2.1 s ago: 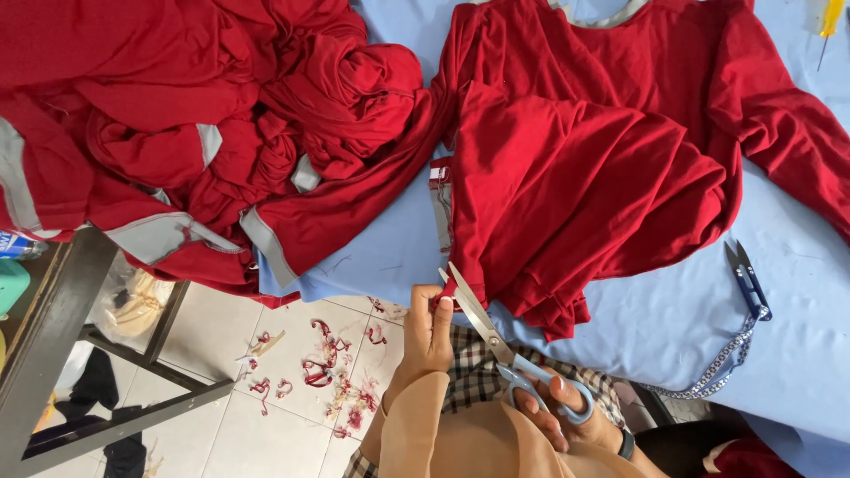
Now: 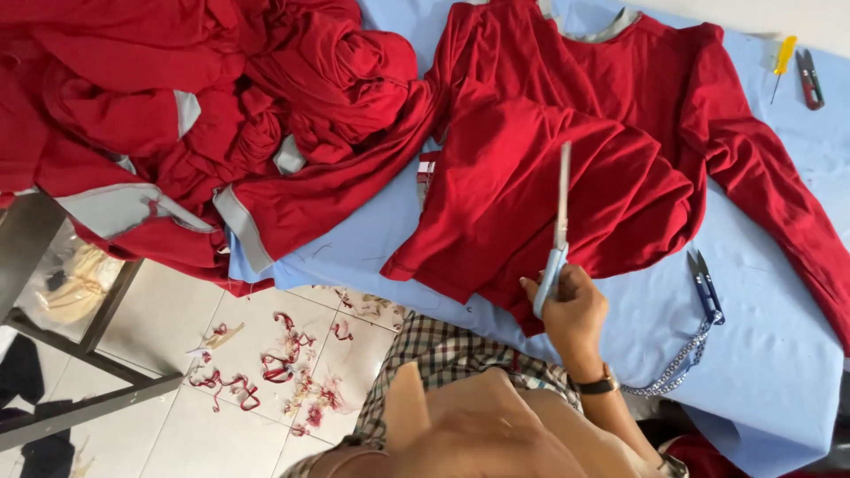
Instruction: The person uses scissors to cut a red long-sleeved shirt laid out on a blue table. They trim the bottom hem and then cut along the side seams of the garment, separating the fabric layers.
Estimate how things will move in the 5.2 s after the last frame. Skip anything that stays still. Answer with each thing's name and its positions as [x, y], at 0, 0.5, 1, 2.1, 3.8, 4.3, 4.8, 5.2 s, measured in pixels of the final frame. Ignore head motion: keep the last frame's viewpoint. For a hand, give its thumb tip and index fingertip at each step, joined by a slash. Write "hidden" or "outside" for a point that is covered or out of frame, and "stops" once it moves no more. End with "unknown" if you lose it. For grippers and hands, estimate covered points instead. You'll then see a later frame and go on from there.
large scissors with light blue handles: [559, 239] [783, 283] [792, 291] [621, 250] hidden [641, 320] [646, 321] [588, 327]
red long-sleeved shirt with grey trim: [564, 159] [579, 162] [571, 178] [582, 168] [681, 135] [569, 160] [568, 167] [544, 175]
right hand: [529, 284]/[554, 278] [699, 285]/[718, 296] [713, 279]/[733, 296] [558, 296]/[584, 289] unknown

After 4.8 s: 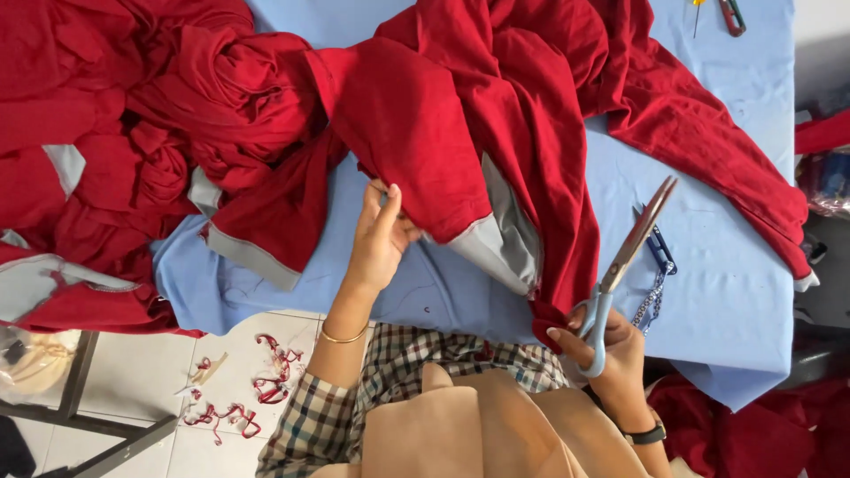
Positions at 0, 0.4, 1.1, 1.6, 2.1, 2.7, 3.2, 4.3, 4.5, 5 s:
large scissors with light blue handles: [610, 283] [555, 300] [560, 362] [554, 363] [554, 373] [533, 381] [542, 384] [534, 384] [562, 371] [566, 354]
red long-sleeved shirt with grey trim: [505, 139] [483, 152] [481, 163] stops
left hand: [401, 192]/[398, 199] [406, 271]/[384, 250] [489, 292]/[483, 286] [466, 290]/[463, 299] [461, 302]/[461, 305] [445, 304]/[449, 311] [458, 309]/[456, 302] [464, 317]/[460, 320] [465, 312]/[461, 296] [438, 303]/[445, 306]
right hand: [551, 332]/[573, 332] [522, 351]/[539, 350] [566, 407]/[585, 418] [562, 406]/[579, 421] [586, 427]/[576, 428] [566, 429]/[574, 437] [575, 431]/[581, 437] [552, 431]/[574, 439] [584, 418]/[587, 426] [582, 379]/[584, 399]

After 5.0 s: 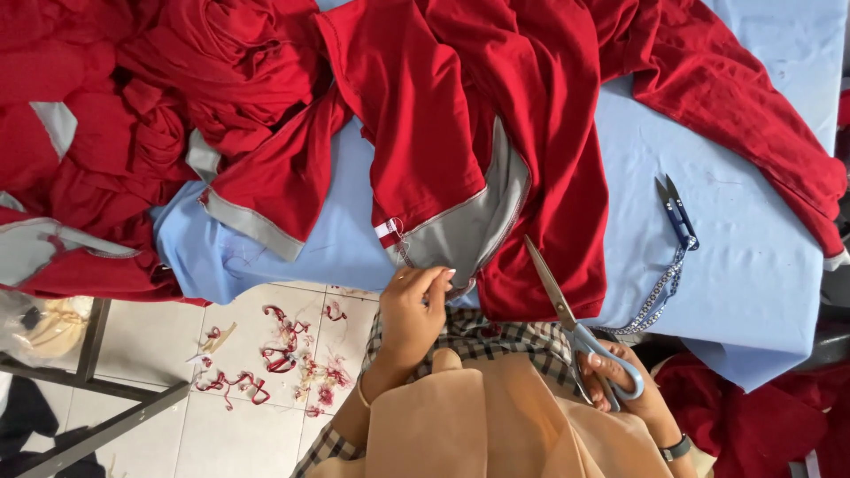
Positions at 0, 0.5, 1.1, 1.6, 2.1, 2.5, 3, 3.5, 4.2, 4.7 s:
large scissors with light blue handles: [572, 328] [557, 330] [535, 326] [535, 329] [530, 370] [521, 373] [520, 376] [513, 369] [519, 350] [508, 340]
left hand: [442, 274]/[449, 277] [416, 291]/[412, 293] [438, 304]/[430, 288] [418, 306]/[424, 305] [423, 318]/[425, 315] [418, 322]/[422, 323] [415, 322]/[418, 323] [419, 325]/[421, 326] [374, 329]/[366, 316] [390, 312]/[399, 314]
right hand: [589, 354]/[589, 374] [565, 373]/[580, 383] [542, 364]/[563, 387] [539, 368]/[561, 390] [571, 410]/[577, 413] [556, 409]/[577, 402] [554, 411]/[573, 407] [540, 405]/[558, 408] [549, 389]/[562, 395] [529, 373]/[539, 380]

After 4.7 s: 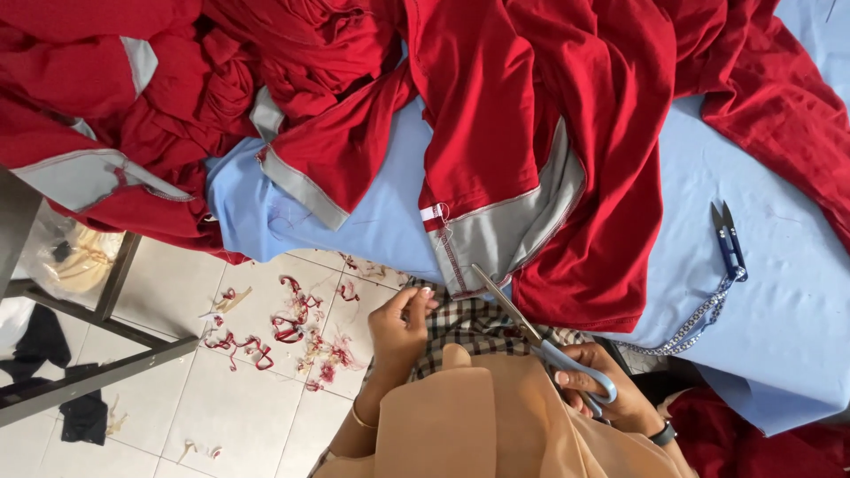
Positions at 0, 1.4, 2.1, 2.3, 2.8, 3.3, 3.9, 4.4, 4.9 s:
large scissors with light blue handles: [535, 340] [544, 342] [530, 348] [527, 346] [523, 344] [531, 346] [536, 331] [553, 327] [554, 343]
left hand: [424, 293]/[432, 297] [461, 276]/[464, 263] [447, 284]/[443, 276] [448, 277]/[448, 275] [446, 282]/[445, 284] [428, 298]/[434, 309] [413, 277]/[428, 294] [287, 332]/[241, 320] [453, 300]/[455, 301]
right hand: [554, 376]/[562, 384] [569, 378]/[568, 391] [563, 385]/[566, 396] [555, 378]/[560, 392] [544, 382]/[554, 392] [549, 384]/[560, 391] [544, 370]/[560, 376] [564, 366]/[573, 372] [550, 384]/[586, 391]

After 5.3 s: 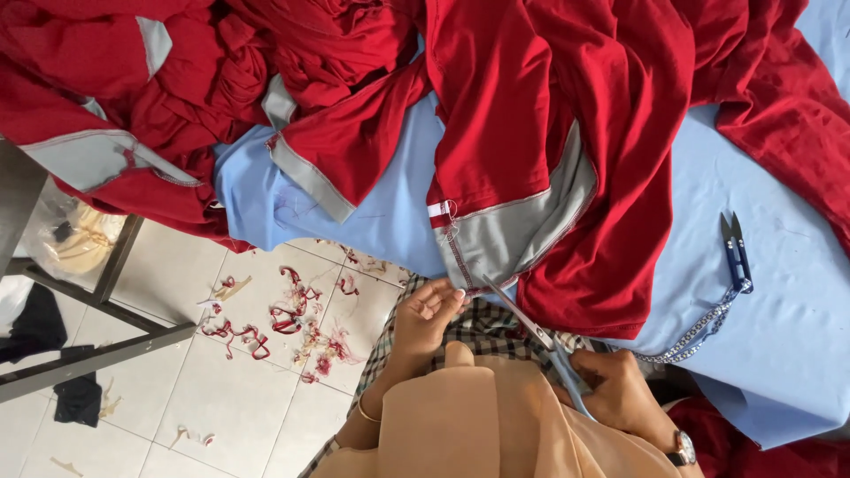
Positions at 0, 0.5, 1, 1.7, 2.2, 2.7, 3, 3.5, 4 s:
large scissors with light blue handles: [550, 344] [546, 341] [545, 342] [541, 344] [539, 343] [537, 340] [536, 337] stops
left hand: [461, 296]/[460, 286] [461, 297]/[457, 280] [462, 293]/[466, 287] [470, 297]/[475, 288] [473, 292]/[475, 290] [486, 293]/[484, 267] [485, 289]/[489, 269] [491, 285]/[493, 296] [493, 285]/[502, 268]
right hand: [548, 384]/[589, 392] [550, 379]/[594, 386] [555, 378]/[584, 380] [585, 394]/[573, 376] [580, 392]/[567, 373] [556, 383]/[572, 384] [567, 388]/[565, 379] [544, 384]/[570, 384] [545, 374]/[567, 379]

